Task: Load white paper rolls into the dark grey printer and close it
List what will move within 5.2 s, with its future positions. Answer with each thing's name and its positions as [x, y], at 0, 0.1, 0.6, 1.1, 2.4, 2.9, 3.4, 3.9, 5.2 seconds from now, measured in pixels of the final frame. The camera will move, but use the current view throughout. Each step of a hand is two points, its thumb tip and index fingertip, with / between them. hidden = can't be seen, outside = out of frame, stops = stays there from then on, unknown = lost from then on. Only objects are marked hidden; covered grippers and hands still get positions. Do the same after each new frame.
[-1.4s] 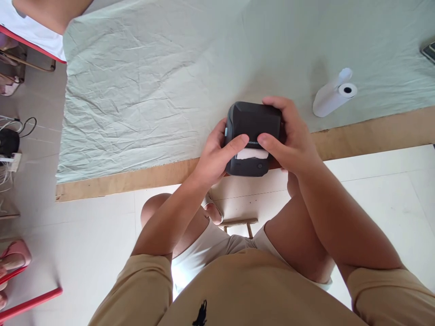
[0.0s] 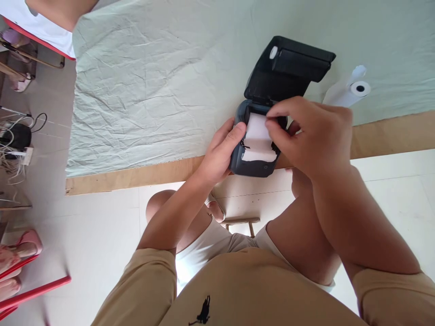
white paper roll with wide black core: [259, 130] [260, 130] [264, 130] [320, 109] [300, 107] stops
white paper roll with narrow black core: [347, 94] [347, 94] [347, 94] [347, 94] [336, 105] [337, 103] [271, 119] [254, 136] hidden
left hand: [245, 111]/[251, 130] [247, 110]/[251, 131] [239, 109]/[250, 130] [235, 108]/[248, 129] [237, 110]/[249, 129] [238, 111]/[249, 128] [241, 111]/[249, 128] [251, 123]/[246, 112] [242, 112]/[252, 117]
right hand: [272, 120]/[271, 121] [269, 130]/[266, 127] [272, 137]/[269, 115] [286, 115]/[297, 113] [316, 121]/[334, 85] [312, 123]/[330, 86] [270, 131]/[274, 106] [264, 140]/[257, 147] [270, 140]/[277, 104]

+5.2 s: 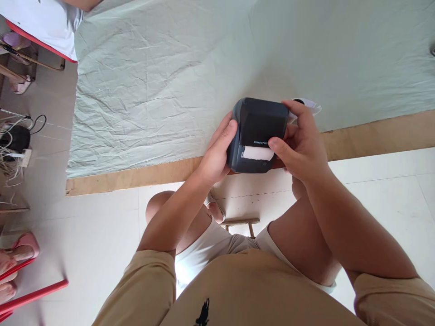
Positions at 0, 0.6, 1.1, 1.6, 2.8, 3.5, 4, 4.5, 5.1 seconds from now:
white paper roll with wide black core: [301, 106] [301, 106] [301, 106] [301, 106] [264, 121] [258, 135] hidden hidden [258, 135]
white paper roll with narrow black core: hidden [258, 133] [259, 134] hidden [338, 100] stops
left hand: [240, 113]/[251, 119] [231, 108]/[243, 130] [243, 113]/[250, 130] [237, 111]/[249, 128] [251, 120]/[250, 123] [261, 140]/[242, 107] [254, 128]/[250, 121] [234, 112]/[250, 121] [234, 109]/[249, 122]
right hand: [268, 140]/[275, 106] [282, 131]/[299, 106] [264, 137]/[255, 120] unknown

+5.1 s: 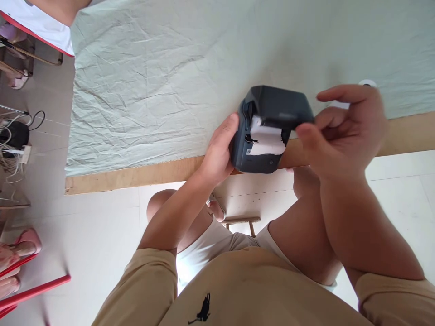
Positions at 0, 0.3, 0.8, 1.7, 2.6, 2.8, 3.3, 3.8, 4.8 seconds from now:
white paper roll with wide black core: [266, 134] [268, 126] [341, 95] [303, 104] stops
white paper roll with narrow black core: [364, 85] [364, 85] [354, 93] [347, 100] [272, 117] [266, 127] [267, 135] hidden hidden
left hand: [240, 105]/[255, 119] [252, 111]/[259, 118] [251, 112]/[255, 119] [250, 116]/[256, 120] [258, 118]/[258, 117] [259, 118]/[257, 119] [265, 138]/[248, 105] [266, 148]/[247, 102] [233, 108]/[248, 127]
right hand: [292, 128]/[308, 104] [278, 115]/[281, 115] [319, 92]/[322, 95] [318, 119]/[344, 80] [269, 125]/[264, 122] [276, 124]/[264, 131] [283, 141]/[278, 140] [288, 136]/[302, 140] [263, 150]/[294, 137]

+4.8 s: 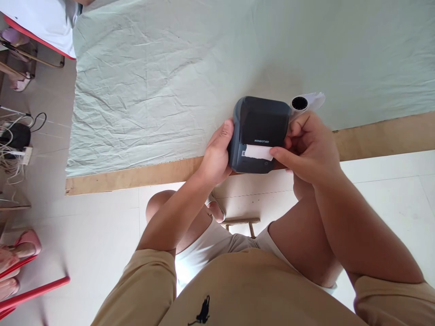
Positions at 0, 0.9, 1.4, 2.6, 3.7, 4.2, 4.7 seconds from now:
white paper roll with wide black core: [298, 107] hidden hidden [296, 118] hidden [269, 117] [259, 123]
white paper roll with narrow black core: hidden [265, 130] [309, 116] [347, 94] stops
left hand: [231, 110]/[246, 129] [247, 117]/[254, 126] [244, 113]/[255, 126] [241, 114]/[248, 127] [243, 116]/[251, 124] [247, 117]/[250, 127] [249, 116]/[251, 125]
right hand: [261, 151]/[291, 138] [285, 113]/[287, 119] [302, 112]/[303, 106] [280, 129]/[281, 109] unknown

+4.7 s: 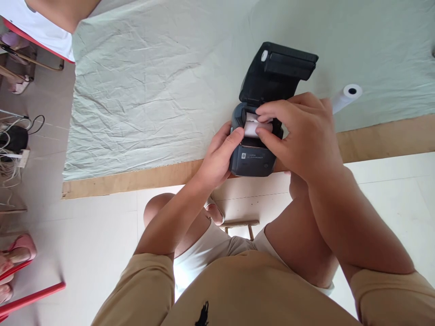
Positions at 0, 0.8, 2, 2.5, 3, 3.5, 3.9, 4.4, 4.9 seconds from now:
white paper roll with wide black core: [257, 127] [250, 131] [258, 140] [258, 137] [259, 133] [260, 129] [256, 130] [294, 115] [310, 117]
left hand: [246, 121]/[249, 128] [247, 124]/[247, 133] [261, 148]/[242, 109] [255, 128]/[248, 124] [233, 120]/[245, 127] [247, 122]/[251, 123] [248, 119]/[254, 127] [249, 119]/[250, 124] [247, 124]/[251, 124]
right hand: [262, 126]/[253, 118] [246, 148]/[244, 147] [309, 132]/[311, 80] [260, 141]/[264, 105] [264, 150]/[270, 108] [284, 112]/[294, 118] [265, 131]/[266, 134] [284, 126]/[282, 99] [281, 121]/[295, 114]

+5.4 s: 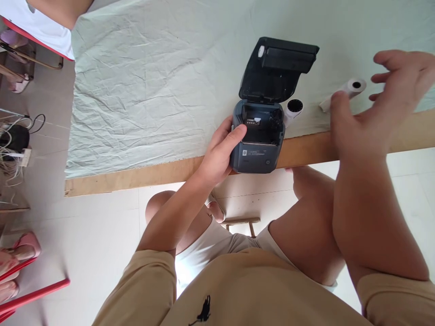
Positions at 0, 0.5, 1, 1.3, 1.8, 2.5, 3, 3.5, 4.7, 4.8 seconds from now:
white paper roll with narrow black core: [344, 93] [321, 106] [268, 114] [257, 129] [263, 137] hidden hidden hidden [264, 127] [263, 127]
left hand: [249, 119]/[251, 121] [246, 118]/[251, 121] [249, 115]/[252, 121] [247, 116]/[253, 122] [262, 149]/[243, 103] [266, 153]/[242, 104] [260, 134]/[250, 118] [228, 109]/[249, 125] [229, 105]/[247, 125] [238, 109]/[249, 126]
right hand: [322, 99]/[360, 64] [305, 125]/[311, 86] [267, 124]/[263, 120] [271, 131]/[263, 139] [294, 136]/[319, 75] [262, 140]/[292, 157] [261, 142]/[297, 152] [259, 142]/[294, 154] [278, 113]/[290, 124] [267, 123]/[267, 120]

